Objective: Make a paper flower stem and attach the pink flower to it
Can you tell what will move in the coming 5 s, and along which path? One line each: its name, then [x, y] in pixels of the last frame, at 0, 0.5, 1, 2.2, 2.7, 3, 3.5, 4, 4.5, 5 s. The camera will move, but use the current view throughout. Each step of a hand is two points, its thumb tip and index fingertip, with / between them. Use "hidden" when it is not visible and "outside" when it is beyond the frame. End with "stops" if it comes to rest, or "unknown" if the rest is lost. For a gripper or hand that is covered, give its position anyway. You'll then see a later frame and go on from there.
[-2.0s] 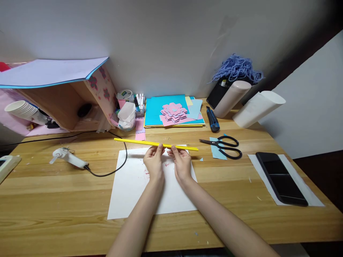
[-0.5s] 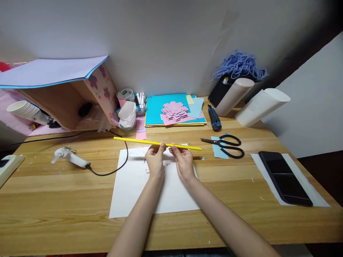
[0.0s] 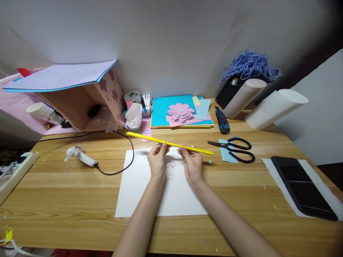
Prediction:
left hand: [166, 143]/[167, 144] [163, 143]/[164, 143] [161, 143]/[159, 142] [155, 144]/[152, 141] [155, 144]/[149, 141] [154, 145]/[147, 142] [154, 147]/[144, 143] [150, 147]/[141, 141] [148, 144]/[140, 141] [144, 144]/[136, 140]

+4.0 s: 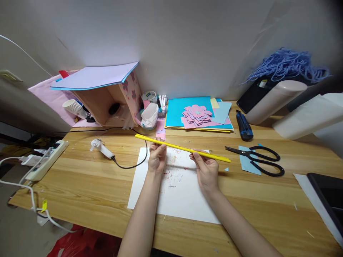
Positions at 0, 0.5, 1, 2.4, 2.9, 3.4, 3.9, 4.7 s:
left hand: [165, 145]/[156, 139] [162, 143]/[155, 139] [158, 142]/[151, 138] [147, 138]/[144, 134] [141, 137]/[141, 136] [138, 137]/[138, 135] [140, 137]/[141, 136] [183, 145]/[181, 144]

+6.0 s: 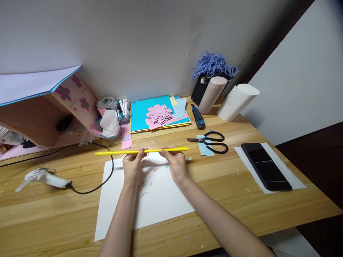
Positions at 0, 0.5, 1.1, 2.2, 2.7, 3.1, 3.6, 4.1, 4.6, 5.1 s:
yellow rolled paper stem: [142, 151] [142, 151] [139, 150] [131, 150] [126, 149] [122, 148] [125, 148] [129, 143] [135, 146] [124, 157]
left hand: [143, 150]/[142, 150] [142, 150]/[141, 149] [138, 149]/[138, 149] [130, 148]/[130, 148] [126, 147]/[127, 147] [128, 147]/[134, 145] [145, 149]/[148, 147] [142, 149]/[148, 146] [138, 148]/[145, 145] [115, 149]/[121, 146]
right hand: [161, 151]/[163, 149] [163, 149]/[163, 149] [164, 149]/[165, 146] [171, 143]/[171, 142] [162, 150]/[160, 147] [162, 152]/[159, 152] [157, 158]/[154, 158] [169, 144]/[164, 143] [148, 166]/[149, 169] [140, 177]/[144, 183]

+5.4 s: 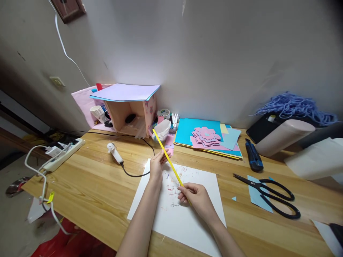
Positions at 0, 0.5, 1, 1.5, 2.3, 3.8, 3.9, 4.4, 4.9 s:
yellow rolled paper stem: [169, 161] [170, 162] [170, 163] [174, 167] [176, 167] [179, 164] [179, 164] [182, 161] [183, 160]
left hand: [164, 150]/[167, 149] [165, 150]/[164, 150] [164, 152]/[163, 153] [157, 149]/[156, 148] [165, 150]/[165, 150] [160, 151]/[161, 150] [158, 151]/[161, 152] [167, 154]/[168, 155] [164, 151]/[166, 156]
right hand: [178, 186]/[178, 194] [178, 186]/[178, 193] [181, 186]/[181, 195] [183, 186]/[182, 192] [186, 186]/[183, 191] [188, 184]/[185, 189] [188, 184]/[186, 189] [191, 182]/[187, 185] [193, 181]/[188, 185]

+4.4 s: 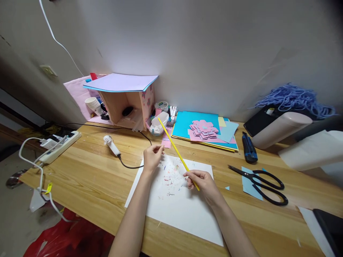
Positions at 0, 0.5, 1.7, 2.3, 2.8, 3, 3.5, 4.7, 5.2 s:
yellow rolled paper stem: [178, 153] [179, 152] [178, 152] [178, 153] [179, 152] [179, 151] [184, 149] [185, 143] [187, 141]
left hand: [164, 146]/[164, 148] [160, 143]/[163, 148] [171, 122]/[172, 128] [167, 122]/[171, 126] [176, 131]/[176, 126] [175, 133]/[175, 126] [182, 134]/[181, 136] [186, 132]/[185, 132] [191, 135]/[189, 137]
right hand: [187, 173]/[183, 176] [188, 172]/[184, 176] [185, 171]/[181, 175] [186, 172]/[181, 179] [185, 172]/[180, 177] [184, 172]/[180, 178] [188, 170]/[183, 174] [194, 165]/[184, 169] [193, 165]/[185, 166]

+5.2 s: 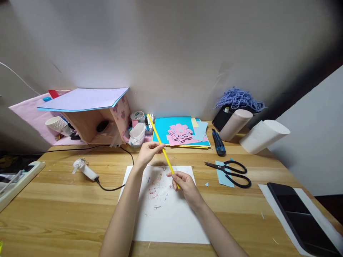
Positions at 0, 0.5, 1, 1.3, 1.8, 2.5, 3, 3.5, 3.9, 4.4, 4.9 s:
yellow rolled paper stem: [164, 151] [160, 155] [154, 160] [150, 157] [146, 160] [141, 157] [145, 168] [150, 174] [204, 160] [213, 161] [211, 166]
left hand: [166, 145]/[166, 146] [157, 137]/[161, 138] [142, 132]/[144, 135] [132, 131]/[137, 129] [121, 131]/[125, 130] [114, 132]/[116, 131] [120, 132]/[122, 140] [123, 130]/[129, 144] [178, 129]/[177, 131] unknown
right hand: [173, 174]/[166, 176] [165, 179]/[167, 185] [163, 186]/[165, 191] [164, 183]/[167, 188] [166, 185]/[165, 193] [179, 169]/[176, 169] [174, 155]/[170, 160] [138, 140]/[137, 151] [202, 165]/[196, 168] [216, 164]/[208, 168] [211, 165]/[202, 163]

